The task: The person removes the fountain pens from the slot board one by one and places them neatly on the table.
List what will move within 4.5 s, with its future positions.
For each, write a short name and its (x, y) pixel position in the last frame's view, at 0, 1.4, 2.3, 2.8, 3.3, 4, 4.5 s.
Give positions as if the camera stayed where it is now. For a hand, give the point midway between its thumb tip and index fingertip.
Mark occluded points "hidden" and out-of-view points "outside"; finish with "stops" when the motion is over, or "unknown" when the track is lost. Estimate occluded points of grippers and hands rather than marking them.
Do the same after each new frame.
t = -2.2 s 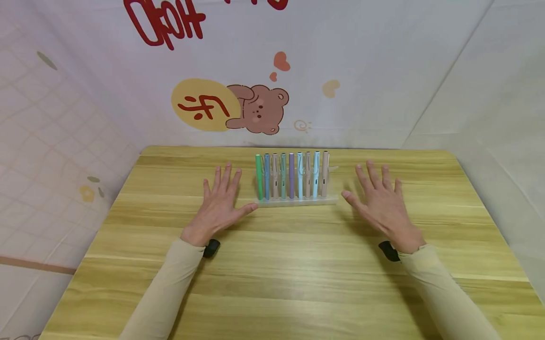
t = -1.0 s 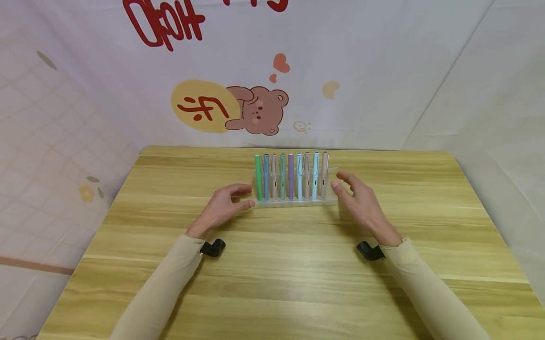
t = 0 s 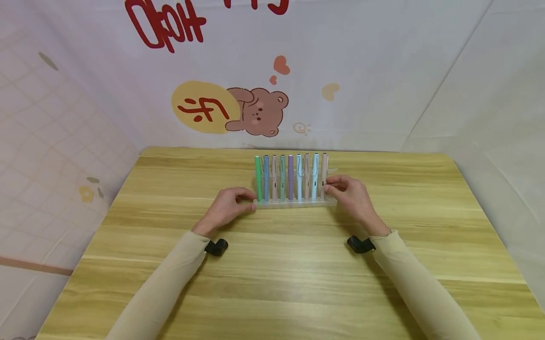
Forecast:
pale pink fountain pen: (324, 177) (335, 172) (357, 181) (360, 190) (356, 194) (351, 198) (350, 198)
right hand: (326, 185) (333, 182) (356, 190) (359, 198) (356, 200) (351, 203) (350, 202)

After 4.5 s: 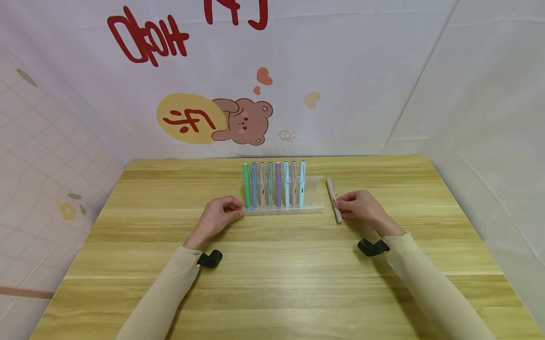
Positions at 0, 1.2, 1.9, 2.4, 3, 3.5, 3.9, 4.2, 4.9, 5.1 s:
right hand: (336, 205) (335, 207) (339, 201) (333, 193) (315, 192) (305, 192) (302, 191) (302, 191) (304, 184) (307, 184)

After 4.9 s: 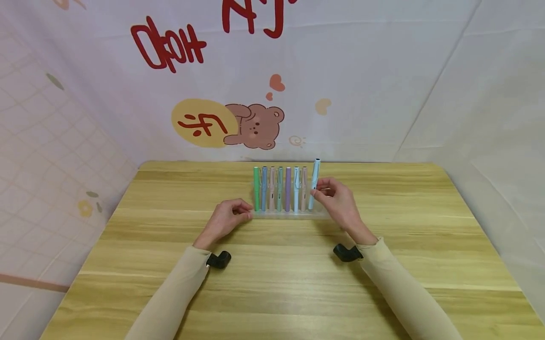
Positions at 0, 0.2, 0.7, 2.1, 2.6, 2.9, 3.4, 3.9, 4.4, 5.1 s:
light blue fountain pen: (314, 184) (317, 184) (331, 185) (356, 195) (357, 198) (354, 202) (353, 205) stops
right hand: (314, 189) (316, 188) (332, 189) (357, 198) (358, 201) (355, 204) (354, 207) (353, 207) stops

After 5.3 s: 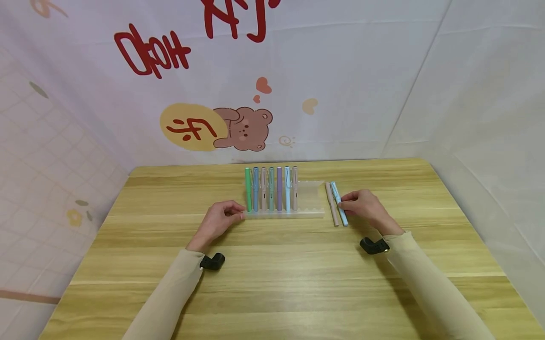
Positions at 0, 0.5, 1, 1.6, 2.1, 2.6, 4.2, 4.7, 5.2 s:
right hand: (340, 205) (340, 205) (341, 205) (343, 203) (339, 200) (324, 201) (299, 193) stops

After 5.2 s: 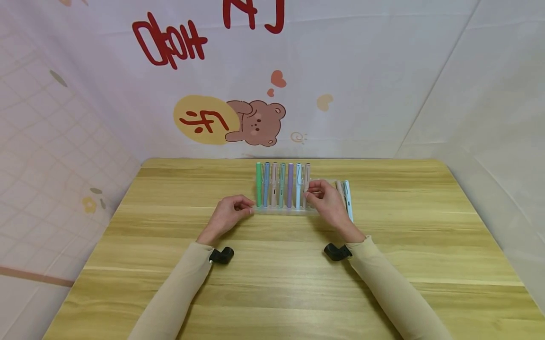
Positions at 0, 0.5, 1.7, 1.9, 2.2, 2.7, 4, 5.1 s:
pale pink fountain pen: (306, 185) (307, 184) (321, 178) (327, 178) (337, 179) (355, 179) (369, 187) (362, 193)
right hand: (307, 191) (308, 188) (322, 182) (327, 182) (338, 183) (355, 182) (370, 189) (365, 193)

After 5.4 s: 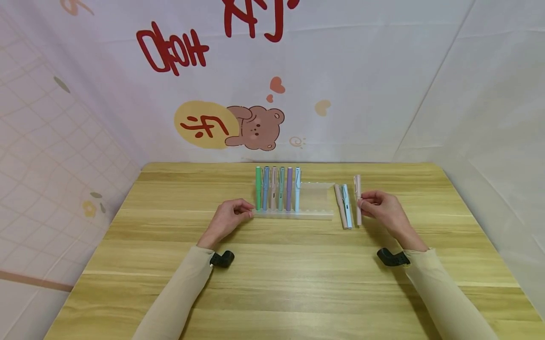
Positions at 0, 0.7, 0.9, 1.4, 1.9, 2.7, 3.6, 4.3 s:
right hand: (361, 201) (358, 204) (358, 204) (357, 205) (356, 205) (357, 205) (360, 201) (345, 197)

